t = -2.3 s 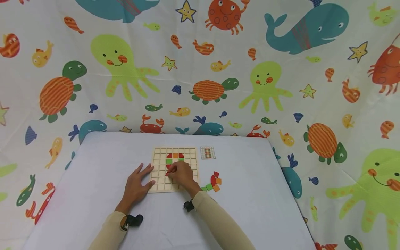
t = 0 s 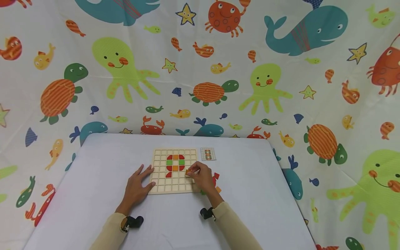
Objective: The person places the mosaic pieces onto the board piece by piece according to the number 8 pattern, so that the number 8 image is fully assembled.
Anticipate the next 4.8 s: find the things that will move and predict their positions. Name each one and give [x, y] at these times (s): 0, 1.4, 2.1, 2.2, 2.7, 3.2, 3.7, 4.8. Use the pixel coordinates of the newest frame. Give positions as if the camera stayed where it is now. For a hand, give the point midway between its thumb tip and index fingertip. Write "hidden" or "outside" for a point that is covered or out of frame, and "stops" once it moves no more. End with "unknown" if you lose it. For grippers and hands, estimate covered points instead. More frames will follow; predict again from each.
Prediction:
orange square tile: [189, 173] [175, 174] stops
red quarter-circle tile: [217, 176] [217, 176] [216, 175] [215, 174] [211, 174] [212, 169] [195, 167] [183, 170]
right hand: [184, 172] [186, 174] [213, 175] [213, 175] [209, 175] [207, 171] [188, 169] [176, 173]

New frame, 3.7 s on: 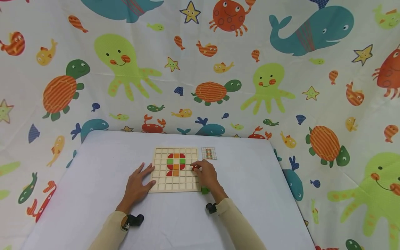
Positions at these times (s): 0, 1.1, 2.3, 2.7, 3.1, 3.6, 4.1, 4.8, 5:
red quarter-circle tile: [196, 167] [184, 169] [182, 173] stops
green square tile: [210, 188] [210, 188] [210, 188] [210, 188] [209, 189] [211, 190] [209, 182] [176, 179] [172, 179]
right hand: [188, 169] [177, 172] [208, 176] [209, 180] [206, 185] [207, 191] [206, 183] [173, 179] [169, 179]

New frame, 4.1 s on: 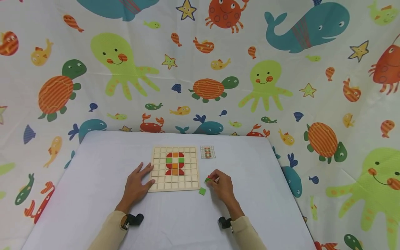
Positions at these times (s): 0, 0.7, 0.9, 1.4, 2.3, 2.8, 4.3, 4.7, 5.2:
green square tile: [208, 181] [175, 178] [171, 178] stops
green square tile: [202, 191] [202, 191] [202, 191] [202, 191] [202, 191] [202, 191] [181, 180] stops
right hand: [204, 182] [172, 178] [167, 178] [164, 178] [193, 184] [199, 193] [177, 180] stops

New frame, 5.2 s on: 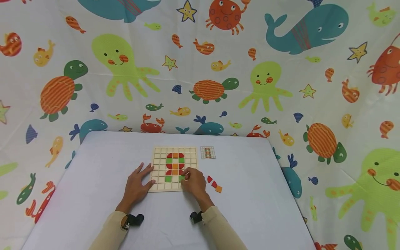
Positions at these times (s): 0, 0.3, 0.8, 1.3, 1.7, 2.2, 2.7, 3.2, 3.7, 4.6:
red quarter-circle tile: [209, 179] [209, 179] [210, 179] [204, 178] [194, 175] [171, 183] [168, 185] stops
right hand: [178, 179] [187, 178] [206, 181] [202, 179] [191, 177] [168, 185] [165, 185] [167, 185] [191, 184] [217, 188]

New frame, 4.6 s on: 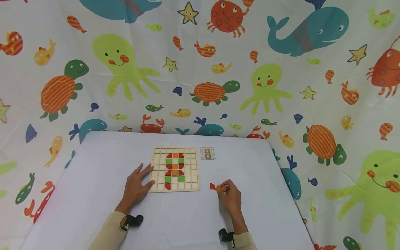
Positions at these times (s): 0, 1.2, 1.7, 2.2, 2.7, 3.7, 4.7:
orange square tile: [219, 189] [177, 186] stops
red quarter-circle tile: [212, 186] [212, 186] [212, 186] [212, 186] [212, 185] [188, 186] [181, 185]
right hand: [217, 189] [172, 186] [171, 186] [185, 185] [208, 185] [184, 185] [176, 185]

